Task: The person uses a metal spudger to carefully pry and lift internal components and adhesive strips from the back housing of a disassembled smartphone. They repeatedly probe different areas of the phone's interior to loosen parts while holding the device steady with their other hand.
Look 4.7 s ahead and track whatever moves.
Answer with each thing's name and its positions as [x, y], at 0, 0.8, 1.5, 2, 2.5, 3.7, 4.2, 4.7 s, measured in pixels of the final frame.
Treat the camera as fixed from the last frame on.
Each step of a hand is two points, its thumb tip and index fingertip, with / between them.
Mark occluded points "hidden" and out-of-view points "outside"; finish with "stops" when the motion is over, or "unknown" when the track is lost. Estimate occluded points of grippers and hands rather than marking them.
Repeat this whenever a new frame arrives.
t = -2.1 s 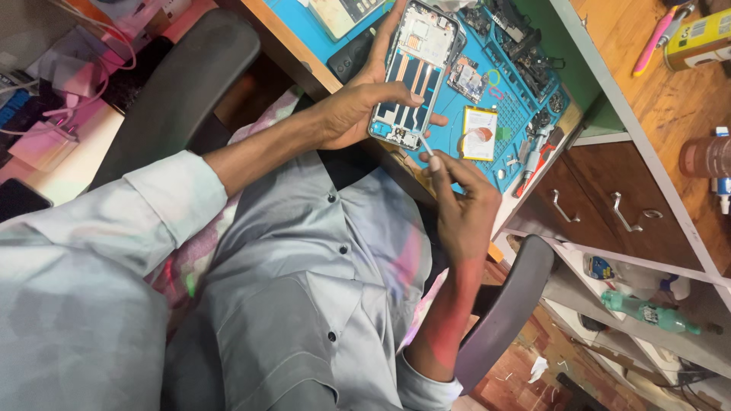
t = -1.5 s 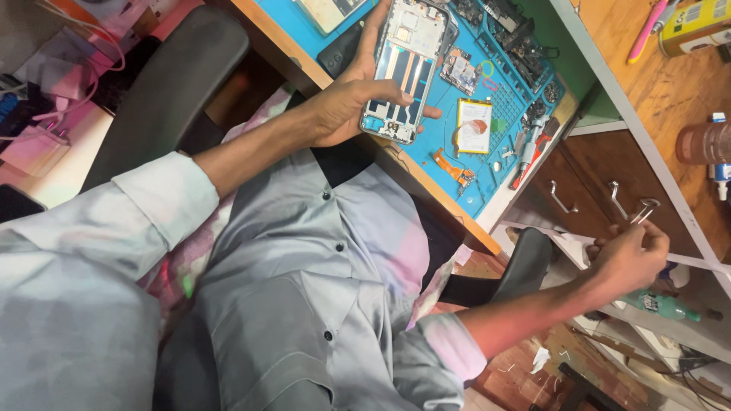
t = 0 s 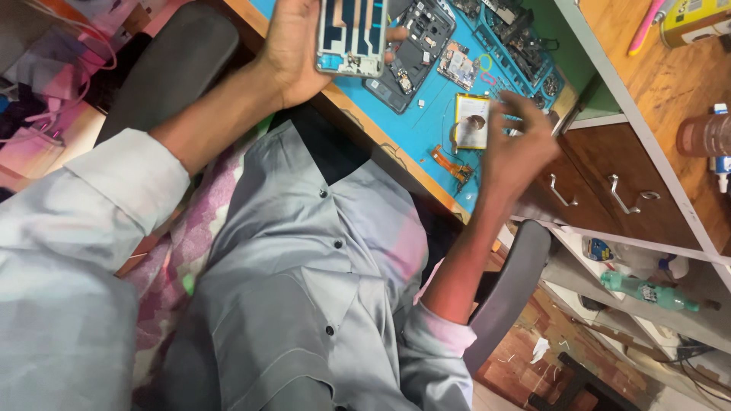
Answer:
disassembled smartphone frame with copper strips: [353, 21] [370, 33] [366, 33] [365, 33] [364, 33] [365, 35] [361, 32] [358, 32]
left hand: outside [372, 8]/outside [368, 13]/outside [365, 11]/outside [360, 4]/outside [366, 13]/outside stops
right hand: [497, 103]/[506, 90] [406, 94]/[413, 86] [386, 87]/[389, 80] [370, 84]/[378, 76] [371, 87]/[374, 71] [370, 91]/[370, 73] [370, 87]/[364, 67] [364, 85]/[365, 69]

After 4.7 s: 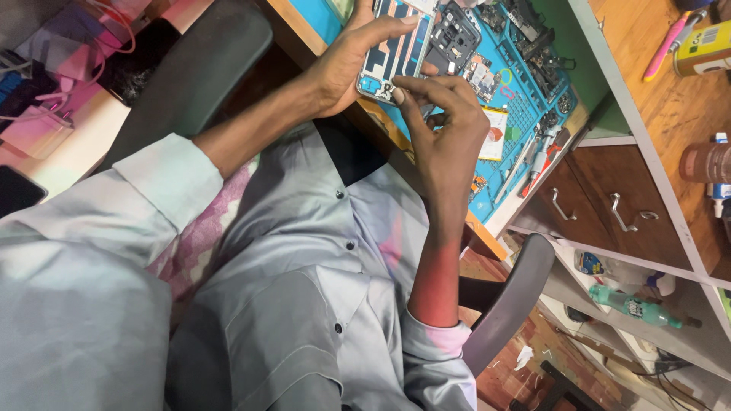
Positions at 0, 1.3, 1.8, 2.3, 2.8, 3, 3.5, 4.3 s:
left hand: [404, 24]/outside [406, 31]/outside [411, 46]/outside [399, 84]/outside [403, 89]/outside [405, 87]/outside [399, 72]/outside [405, 91]/outside
right hand: [398, 97]/[401, 81] [398, 93]/[418, 64] [401, 93]/[425, 63] [414, 92]/[434, 63] [416, 95]/[432, 63] [415, 95]/[433, 62] [417, 101]/[434, 63] [409, 99]/[434, 66]

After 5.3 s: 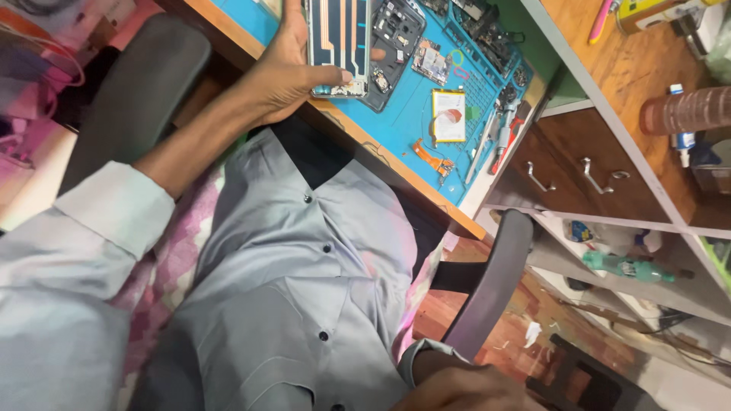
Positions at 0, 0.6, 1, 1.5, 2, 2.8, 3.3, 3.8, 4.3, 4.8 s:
disassembled smartphone frame with copper strips: [339, 29] [326, 5] [337, 6] [331, 14] [337, 20] [399, 62] [412, 89] [408, 86] [405, 75] [399, 107]
black smartphone: hidden hidden outside [678, 100] [672, 156] stops
left hand: [349, 79]/outside [341, 75]/outside [351, 82]/outside [342, 64]/outside [340, 57]/outside [400, 66]/[411, 3] [410, 78]/[424, 37] [402, 68]/[422, 37] [388, 36]/[422, 22] [361, 45]/[418, 24]
right hand: [406, 397]/[383, 346] [315, 335]/[319, 265] [516, 148]/[599, 136] [596, 117]/[633, 133] [605, 105]/[664, 153] [470, 164]/[477, 154] [432, 157]/[443, 151] [485, 157]/[487, 152] [440, 147]/[450, 137] [422, 142]/[431, 132]

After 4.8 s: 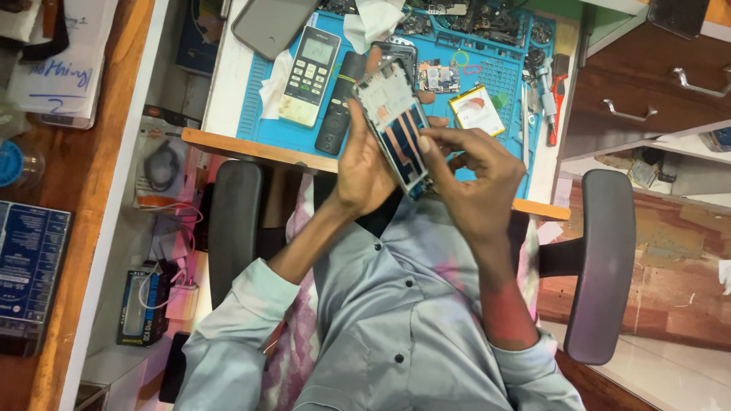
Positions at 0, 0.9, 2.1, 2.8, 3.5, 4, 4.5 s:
disassembled smartphone frame with copper strips: [396, 126] [397, 129] [356, 123] [366, 125] stops
metal tweezers-like spudger: [525, 121] [525, 121] [523, 123] [372, 165] [376, 163] [447, 164] [449, 172]
left hand: [340, 103]/[375, 57] [363, 160]/[386, 89] [274, 105]/[355, 62] [295, 126]/[373, 74] [297, 123]/[375, 76] [283, 100]/[366, 57] [295, 88]/[384, 66]
right hand: [428, 141]/[432, 129] [404, 153]/[411, 142] [524, 120]/[531, 112] [381, 181]/[383, 167] [381, 185]/[384, 169] [446, 166]/[452, 160] [449, 180]/[459, 167]

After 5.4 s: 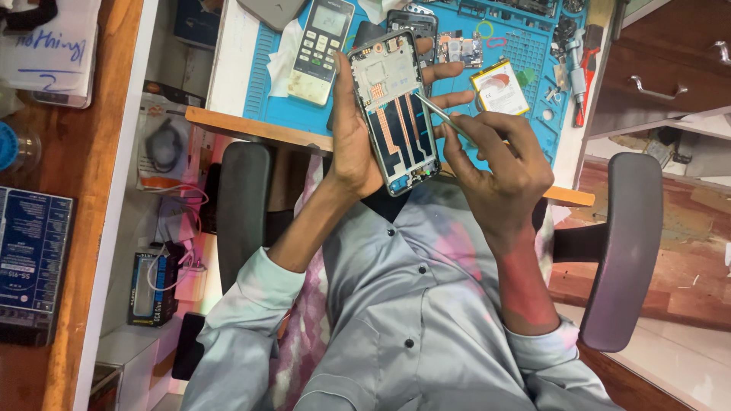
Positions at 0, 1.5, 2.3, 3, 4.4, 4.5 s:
disassembled smartphone frame with copper strips: [395, 112] [404, 130] [410, 136] [408, 138] [396, 130] [396, 128]
metal tweezers-like spudger: [448, 118] [465, 115] [468, 112] [465, 118] [444, 135] [445, 130]
left hand: [331, 58]/[427, 47] [350, 62]/[450, 68] [364, 64]/[460, 84] [363, 67]/[461, 87] [348, 59]/[432, 76] [350, 62]/[429, 74]
right hand: [448, 128]/[459, 117] [476, 123]/[459, 111] [490, 114]/[475, 112] [472, 120]/[464, 107] [416, 151]/[420, 113] [409, 154]/[419, 111]

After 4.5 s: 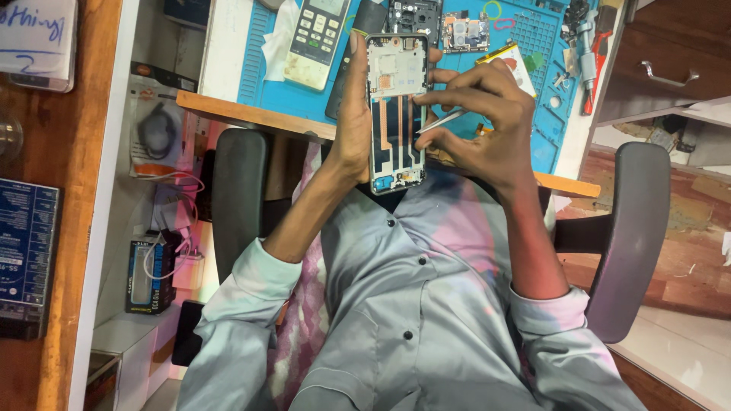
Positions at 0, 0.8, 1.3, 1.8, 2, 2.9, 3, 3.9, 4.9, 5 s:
disassembled smartphone frame with copper strips: [397, 114] [386, 106] [377, 99] [375, 101] [378, 107] [379, 104] [377, 103] [363, 84] [411, 107] [403, 112]
metal tweezers-like spudger: [450, 116] [437, 164] [468, 188] [651, 86] [716, 51] [713, 23] outside [415, 126] [510, 115] [502, 116]
left hand: [350, 42]/[434, 55] [326, 41]/[416, 44] [307, 37]/[407, 31] [308, 38]/[403, 31] [318, 41]/[402, 45] [317, 40]/[403, 43] [315, 40]/[403, 40] [280, 48]/[373, 11] [372, 33]/[460, 7] [390, 45]/[467, 34]
right hand: [411, 142]/[422, 96] [403, 132]/[413, 119] [435, 151]/[447, 157] [580, 78]/[597, 75] outside outside outside [415, 137]/[425, 125] [489, 116]/[487, 88] [482, 114]/[478, 92]

